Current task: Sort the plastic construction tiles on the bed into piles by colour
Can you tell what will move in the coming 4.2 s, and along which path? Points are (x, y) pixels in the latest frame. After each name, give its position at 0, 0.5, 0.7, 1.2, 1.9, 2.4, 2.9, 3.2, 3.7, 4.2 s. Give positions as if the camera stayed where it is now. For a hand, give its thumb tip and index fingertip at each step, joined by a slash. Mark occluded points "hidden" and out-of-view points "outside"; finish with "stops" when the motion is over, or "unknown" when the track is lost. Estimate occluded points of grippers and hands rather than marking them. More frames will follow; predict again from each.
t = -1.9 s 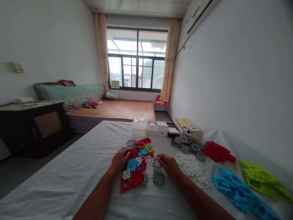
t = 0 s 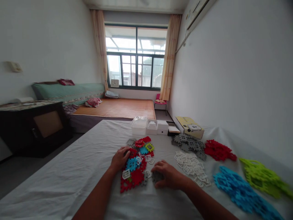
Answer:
grey toothed tile: (157, 177) (162, 165) (162, 166) (186, 135) hidden hidden hidden hidden hidden hidden
lime green frame tile: (149, 147) (149, 147) (149, 147) (149, 147) (149, 147) (152, 154) (157, 153) (158, 166) (177, 154) (178, 158)
right hand: (157, 189)/(152, 173) (164, 160)/(160, 161) (165, 159)/(163, 161) (183, 135)/(183, 131) (155, 151)/(153, 147) (153, 159)/(153, 156) (161, 152)/(162, 154) (160, 162)/(160, 162) (180, 151)/(180, 153) (157, 164)/(154, 156)

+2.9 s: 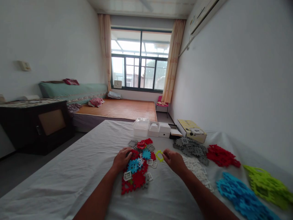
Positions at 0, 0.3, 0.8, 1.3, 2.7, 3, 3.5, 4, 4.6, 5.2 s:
lime green frame tile: (159, 156) (159, 169) (179, 157) (179, 162) stops
white lattice tile: (154, 164) (154, 164) (154, 164) (154, 164) (160, 168) (159, 166) (162, 168) (165, 170) (168, 172) (167, 174)
right hand: (163, 155)/(164, 157) (162, 164)/(162, 165) (182, 154)/(182, 156) (159, 167)/(156, 159) (161, 171)/(157, 165) (162, 166)/(158, 165) (166, 167)/(158, 161) (163, 172)/(156, 165) (166, 170)/(163, 167) (166, 169)/(164, 169)

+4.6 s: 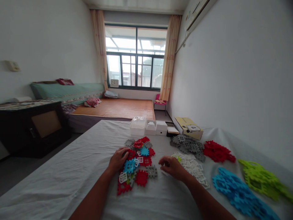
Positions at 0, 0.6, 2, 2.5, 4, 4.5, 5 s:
grey toothed tile: (152, 172) (152, 172) (152, 172) (152, 172) (188, 140) hidden hidden
right hand: (163, 168)/(160, 165) (163, 167)/(161, 168) (172, 159)/(168, 159) (155, 179)/(151, 168) (186, 136)/(186, 133) (161, 170)/(155, 167) (170, 164)/(166, 159)

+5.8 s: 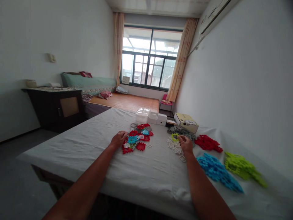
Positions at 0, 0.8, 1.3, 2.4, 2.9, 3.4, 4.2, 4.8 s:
lime green frame tile: (175, 137) (237, 159) hidden hidden hidden hidden hidden hidden
solid blue tile: (146, 132) (146, 132) (146, 132) (146, 132) (146, 132) (146, 132) (147, 138) (147, 137)
white square window tile: (149, 145) (149, 145) (149, 145) (154, 146) (152, 147) (153, 147) (154, 143) (154, 140)
left hand: (127, 133)/(128, 133) (129, 133)/(129, 134) (138, 141)/(135, 135) (142, 127)/(143, 126) unknown
right hand: (178, 136)/(179, 136) (243, 155)/(241, 152) (163, 147)/(160, 147) (157, 147)/(154, 147) (154, 156)/(150, 148) (159, 148)/(157, 141) (151, 141)/(150, 136) (150, 140)/(151, 138)

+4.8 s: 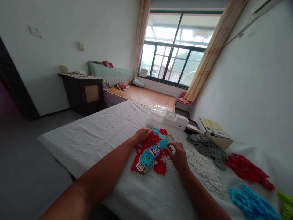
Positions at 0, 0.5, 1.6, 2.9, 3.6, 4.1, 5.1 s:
blue frame tile: (154, 152) (154, 152) (154, 152) (154, 152) (156, 150) (166, 150) (274, 206)
right hand: (167, 148)/(167, 145) (171, 147)/(172, 145) (149, 166)/(146, 155) unknown

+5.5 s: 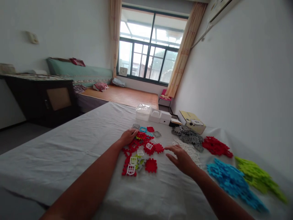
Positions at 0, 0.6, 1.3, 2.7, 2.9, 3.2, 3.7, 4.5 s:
red toothed tile: (158, 148) (173, 145) hidden hidden hidden hidden hidden hidden
solid red tile: (151, 166) (151, 166) (151, 166) (151, 166) (151, 166) (149, 164) (174, 161) hidden
white arched window tile: (149, 146) (149, 146) (149, 146) (149, 146) (149, 146) (149, 157) (154, 157) (154, 157)
right hand: (173, 154)/(170, 150) (175, 149)/(172, 140) (172, 142)/(170, 137) unknown

